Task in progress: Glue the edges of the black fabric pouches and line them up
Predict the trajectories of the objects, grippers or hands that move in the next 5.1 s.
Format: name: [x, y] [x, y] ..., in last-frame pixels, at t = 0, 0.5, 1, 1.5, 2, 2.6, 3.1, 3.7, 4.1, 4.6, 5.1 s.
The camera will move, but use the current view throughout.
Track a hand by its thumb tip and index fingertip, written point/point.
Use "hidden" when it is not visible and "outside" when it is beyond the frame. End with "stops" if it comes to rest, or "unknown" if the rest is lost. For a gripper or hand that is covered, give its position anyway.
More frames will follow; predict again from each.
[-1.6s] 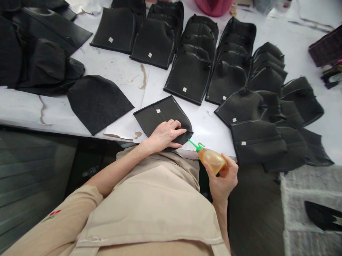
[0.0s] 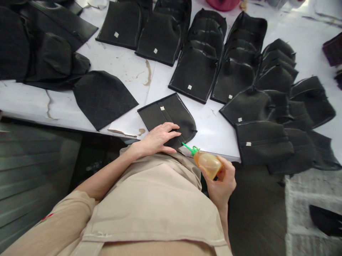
glue bottle with green nozzle: [207, 164] [205, 164] [208, 164] [210, 164] [208, 164] [209, 162] [217, 161] [226, 163] [229, 166] [214, 163] [214, 165]
black fabric pouch: [167, 120] [166, 120] [169, 119] [170, 119] [172, 118] [172, 118] [173, 117] [174, 117] [176, 119] stops
left hand: [175, 151]/[180, 136] [176, 150]/[181, 135] [184, 148]/[186, 132] [177, 146]/[184, 135] [180, 142]/[187, 132] [179, 140]/[188, 133] [181, 139]/[189, 131] [176, 140]/[180, 126] [185, 140]/[186, 126] stops
right hand: [200, 167]/[217, 158] [198, 168]/[214, 158] [201, 168]/[218, 158] [202, 167]/[220, 158] [201, 167]/[218, 158] [202, 165]/[217, 155] [210, 163]/[227, 157] [229, 164]/[228, 157] [225, 166]/[241, 163] [206, 164]/[225, 160] [205, 166]/[224, 162]

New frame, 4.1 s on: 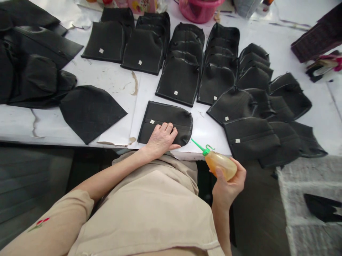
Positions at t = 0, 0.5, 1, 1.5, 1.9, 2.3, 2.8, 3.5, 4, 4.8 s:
glue bottle with green nozzle: [220, 165] [206, 163] [205, 165] [206, 165] [203, 167] [200, 167] [195, 167] [187, 166] [177, 162] [166, 157]
left hand: [177, 144]/[176, 130] [177, 144]/[175, 130] [178, 144]/[175, 130] [177, 143]/[175, 129] [176, 141]/[173, 131] [175, 140]/[173, 131] [176, 140]/[174, 131] [162, 130]/[164, 127] [144, 130]/[141, 132] [145, 131]/[142, 134]
right hand: [215, 165]/[231, 160] [198, 165]/[215, 159] [197, 167]/[214, 161] [198, 167]/[215, 161] [195, 168]/[213, 161] [190, 170]/[208, 162] [186, 170]/[203, 161] [179, 169]/[195, 158] [171, 166]/[184, 154] [160, 162]/[170, 148]

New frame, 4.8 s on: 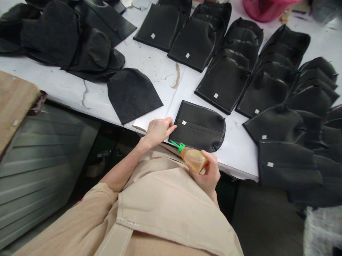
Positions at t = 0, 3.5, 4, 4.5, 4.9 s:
glue bottle with green nozzle: [194, 159] hidden [257, 150] [256, 151] [255, 153]
black fabric pouch: [133, 95] [133, 93] [156, 108] [149, 98] [149, 104]
left hand: [175, 127]/[170, 128] [137, 58]/[130, 57] [139, 110]/[125, 116] [145, 72]/[147, 75] [157, 102]/[156, 102]

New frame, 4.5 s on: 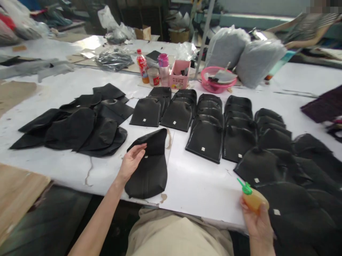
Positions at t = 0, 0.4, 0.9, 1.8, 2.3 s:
glue bottle with green nozzle: [254, 200] [254, 200] [254, 200] [254, 199] [228, 183]
black fabric pouch: [148, 166] [147, 166] [148, 164] [158, 181] [167, 176]
left hand: [144, 151]/[145, 149] [155, 166]/[153, 164] [153, 160]/[150, 150] [161, 149]/[160, 150] [172, 152]/[172, 153]
right hand: [260, 199]/[254, 195] [260, 200]/[254, 196] [259, 200]/[255, 194] [259, 199]/[254, 194] [229, 184]/[229, 178]

